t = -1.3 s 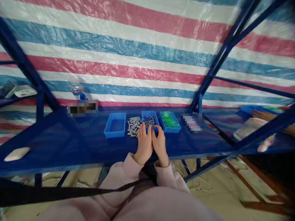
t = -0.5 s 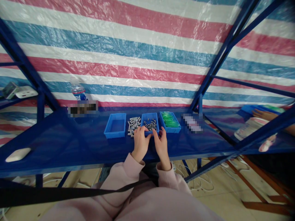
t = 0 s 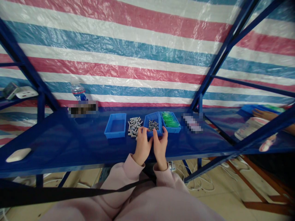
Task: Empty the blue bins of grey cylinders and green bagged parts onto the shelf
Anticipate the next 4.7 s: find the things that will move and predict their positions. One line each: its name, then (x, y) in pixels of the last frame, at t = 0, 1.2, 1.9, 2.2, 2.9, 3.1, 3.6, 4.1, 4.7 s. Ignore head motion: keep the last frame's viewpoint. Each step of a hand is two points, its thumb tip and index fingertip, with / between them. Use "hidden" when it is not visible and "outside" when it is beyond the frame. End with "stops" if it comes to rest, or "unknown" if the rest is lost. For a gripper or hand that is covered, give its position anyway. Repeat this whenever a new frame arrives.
blue plastic bin: (153, 123) (154, 122) (149, 121) (147, 121) (148, 121) (149, 121) (152, 120) (166, 117) (144, 116)
batch of small grey cylinders: (153, 125) (146, 125) hidden hidden hidden hidden hidden (146, 126) (146, 126)
left hand: (151, 136)/(151, 132) (147, 140)/(145, 129) (148, 140)/(145, 129) (149, 141)/(144, 131) (148, 141)/(144, 132) (149, 141)/(145, 132) (149, 140)/(147, 131) (153, 137)/(145, 126) (142, 130)/(140, 131)
right hand: (155, 130)/(162, 126) (147, 132)/(159, 123) (146, 133)/(154, 120) (146, 133)/(151, 121) (147, 134)/(150, 122) (148, 134)/(152, 122) (149, 132)/(154, 121) (157, 130)/(171, 124) (149, 133)/(151, 127)

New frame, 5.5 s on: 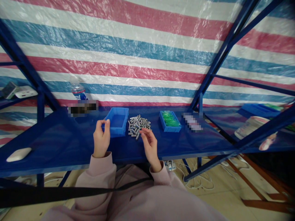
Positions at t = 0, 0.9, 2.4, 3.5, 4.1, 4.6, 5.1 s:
green bagged parts: (170, 119) (170, 119) (170, 119) (170, 119) (170, 119) (166, 119) (160, 121)
left hand: (108, 121)/(108, 124) (112, 121)/(103, 119) (112, 122)/(99, 117) (164, 147)/(158, 134) (162, 144)/(154, 132) (166, 143)/(164, 128) (167, 143)/(163, 131)
right hand: (143, 134)/(142, 130) (127, 142)/(126, 129) (144, 133)/(144, 123) (163, 128)/(183, 121) (165, 130)/(185, 122) (165, 130)/(182, 119) (164, 129)/(173, 122)

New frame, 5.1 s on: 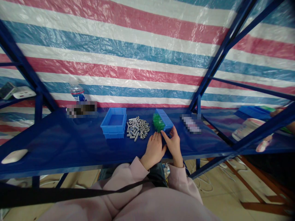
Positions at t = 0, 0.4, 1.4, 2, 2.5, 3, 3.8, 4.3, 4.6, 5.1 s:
blue plastic bin: (164, 120) (164, 120) (170, 120) (176, 120) (182, 121) (174, 119) (177, 117) (183, 116) (163, 116) (115, 112)
green bagged parts: (159, 122) (157, 123) (159, 125) (160, 125) (160, 126) (160, 126) (159, 126) (160, 127) stops
left hand: (165, 144)/(161, 133) (165, 145)/(162, 134) (164, 144)/(159, 130) (165, 145)/(169, 134) (163, 143)/(166, 134) (163, 143)/(162, 133) (165, 145)/(167, 132) (168, 144)/(163, 128) (160, 137)/(151, 121) (115, 119)/(102, 113)
right hand: (163, 131)/(171, 124) (163, 132)/(171, 124) (169, 131)/(176, 122) (172, 130)/(183, 124) (177, 129)/(190, 127) (170, 123)/(179, 121) (172, 123)/(182, 121) (178, 125)/(190, 126) (165, 127)/(168, 125) (123, 126)/(125, 116)

